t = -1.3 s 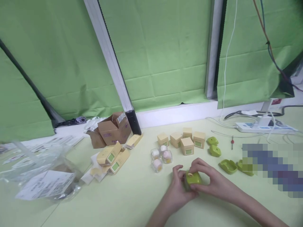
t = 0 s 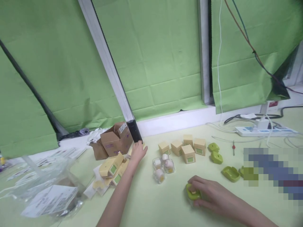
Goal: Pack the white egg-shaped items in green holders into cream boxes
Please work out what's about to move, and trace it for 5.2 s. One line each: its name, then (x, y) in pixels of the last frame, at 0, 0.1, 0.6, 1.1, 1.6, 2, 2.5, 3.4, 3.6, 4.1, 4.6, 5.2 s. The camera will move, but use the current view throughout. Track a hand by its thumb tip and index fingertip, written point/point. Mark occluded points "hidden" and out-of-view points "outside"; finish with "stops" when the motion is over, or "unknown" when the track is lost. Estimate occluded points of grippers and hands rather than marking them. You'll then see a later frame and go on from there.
green holder lid: (193, 192) (193, 192) (195, 175) (206, 164) (206, 168) (208, 163) hidden hidden hidden hidden hidden hidden
clear plastic cup: (190, 188) (190, 187) (191, 183) (200, 164) (201, 168) (201, 163) hidden hidden hidden hidden hidden hidden
cream box with green label: (135, 149) (137, 149) (151, 149) (188, 174) (193, 184) (204, 203) (197, 194) (184, 191) (183, 192) (196, 200) (196, 198) (197, 201)
cream box with green label: (111, 166) (111, 166) (131, 171) (141, 177) stops
cream box with green label: hidden hidden (135, 158) (147, 156) stops
left hand: (149, 144)/(146, 141) (144, 144)/(141, 141) (153, 154)/(149, 145) (179, 181)/(193, 174) (190, 188)/(187, 167) outside/(200, 179) (202, 203)/(197, 180) (183, 185)/(184, 177) (184, 186)/(184, 177) (204, 221)/(194, 192) (203, 221)/(191, 189) (205, 221)/(185, 184)
right hand: (198, 202)/(194, 198) (200, 203)/(194, 198) (193, 178)/(194, 173) (209, 160)/(203, 156) (209, 165)/(206, 161) (206, 160)/(204, 161) (197, 169)/(199, 184) (198, 215)/(190, 213) (198, 208)/(190, 205) (196, 181)/(194, 184) (200, 186)/(198, 185) (193, 181)/(196, 189)

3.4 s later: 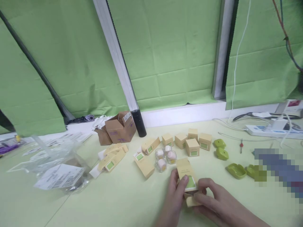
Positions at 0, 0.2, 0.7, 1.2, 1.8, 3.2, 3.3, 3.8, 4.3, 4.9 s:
cream box with green label: (188, 183) (188, 183) (201, 192) (200, 190) (200, 193) (231, 143) stops
green holder lid: (222, 154) (222, 154) (222, 154) (222, 154) (222, 154) (222, 154) (222, 154) (222, 154) (220, 149) (192, 168)
clear plastic cup: (161, 166) (161, 166) (161, 166) (161, 166) (161, 166) (164, 166) (166, 170) (171, 172) (176, 175) (175, 172)
left hand: (187, 176)/(188, 169) (188, 177)/(187, 169) (204, 211)/(196, 183) (203, 211)/(193, 180) (204, 211)/(187, 176) (161, 168)/(164, 156) (166, 171)/(166, 156) (191, 178)/(207, 173) (177, 179)/(175, 173) (191, 168)/(187, 161)
right hand: (199, 205)/(191, 202) (200, 199)/(193, 195) (200, 174)/(197, 176) (204, 179)/(203, 178) (196, 174)/(198, 182) (225, 144)/(224, 137) (217, 149)/(216, 145) (192, 162)/(188, 168) (211, 150)/(212, 147) (201, 157)/(195, 158)

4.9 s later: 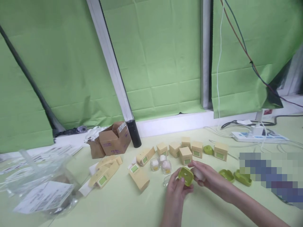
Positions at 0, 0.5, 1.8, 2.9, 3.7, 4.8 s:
green holder lid: (186, 176) (178, 178) (190, 188) (195, 192) (195, 196) (203, 170)
white egg-shaped item: hidden (200, 179) hidden hidden hidden (188, 174)
left hand: (184, 176)/(182, 170) (173, 181)/(173, 174) (191, 192)/(196, 190) (196, 200)/(199, 196) (196, 200)/(187, 201) (188, 176)/(184, 168)
right hand: (193, 164)/(189, 166) (195, 171)/(196, 181) (193, 189)/(191, 193) (195, 189)/(199, 199) (198, 208)/(187, 189) (203, 163)/(198, 164)

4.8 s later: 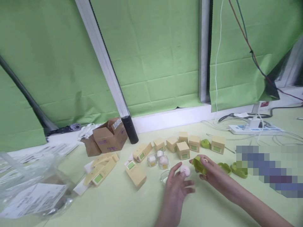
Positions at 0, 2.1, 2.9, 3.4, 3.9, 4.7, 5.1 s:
cream box with green label: (135, 174) (135, 174) (135, 174) (135, 174) (135, 174) (132, 174) (166, 171)
cream box with green label: (143, 152) (143, 152) (143, 152) (143, 152) (143, 152) (143, 152) (183, 164)
green holder lid: (199, 166) (200, 192) (195, 185) (200, 171) (187, 186) (187, 188) (189, 195)
white egg-shaped item: (185, 171) (192, 185) (189, 186) (193, 170) hidden hidden hidden
clear plastic cup: (165, 178) (165, 178) (165, 178) (168, 180) (181, 191) (187, 200) (190, 206)
left hand: (184, 172)/(180, 164) (194, 183)/(195, 176) (194, 188)/(192, 183) (177, 181)/(170, 167) (193, 202)/(178, 170) (134, 177)/(117, 167) (161, 168)/(148, 163)
right hand: (200, 158)/(194, 159) (199, 199)/(193, 185) (199, 187)/(192, 188) (194, 176)/(192, 165) (188, 194)/(176, 178) (191, 199)/(177, 181) (193, 210)/(179, 187)

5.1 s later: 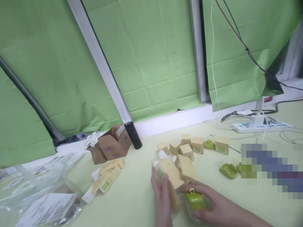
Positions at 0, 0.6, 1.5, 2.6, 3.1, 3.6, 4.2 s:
cream box with green label: (169, 175) (181, 176) (188, 180) (190, 183) (191, 180) (189, 181) (196, 194)
green holder lid: (195, 199) (200, 166) (204, 165) hidden hidden hidden hidden
clear plastic cup: (195, 211) (193, 166) (198, 167) hidden hidden hidden hidden
left hand: (164, 173)/(152, 168) (173, 172)/(171, 170) (174, 176)/(173, 164) (187, 187)/(176, 168) (178, 175)/(197, 178) (178, 176)/(196, 180) (188, 182)/(205, 193)
right hand: (200, 215)/(183, 192) (199, 172)/(193, 158) (205, 175)/(203, 162) unknown

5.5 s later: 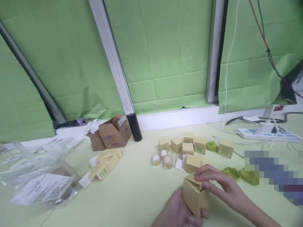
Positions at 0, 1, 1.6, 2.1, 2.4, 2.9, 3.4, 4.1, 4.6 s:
cream box with green label: (196, 195) (147, 148) stops
cream box with green label: (192, 164) (196, 191) (183, 203) stops
pinkish-white egg-shaped item: (168, 160) (168, 160) (169, 162) (185, 168) (198, 172) (203, 166) (205, 166) stops
clear plastic cup: (168, 163) (168, 163) (169, 165) (185, 169) (197, 173) (182, 164) (182, 173) stops
green holder lid: (231, 174) (231, 174) (231, 174) (231, 174) (231, 174) (231, 174) (221, 171) (197, 179) (177, 163)
left hand: (193, 186)/(203, 199) (146, 144)/(143, 142) (171, 168)/(173, 158) (183, 170)/(199, 162) (197, 185)/(202, 162) (186, 169)/(179, 158) (189, 173)/(187, 160) (197, 186)/(202, 177) (172, 156)/(176, 157)
right hand: (202, 183)/(195, 183) (204, 201)/(195, 183) (192, 179)/(187, 169) (193, 161)/(189, 164) (194, 160)/(189, 161) (197, 160)/(196, 160) (229, 176)/(229, 178) (199, 170)/(204, 172) (198, 164)/(200, 168)

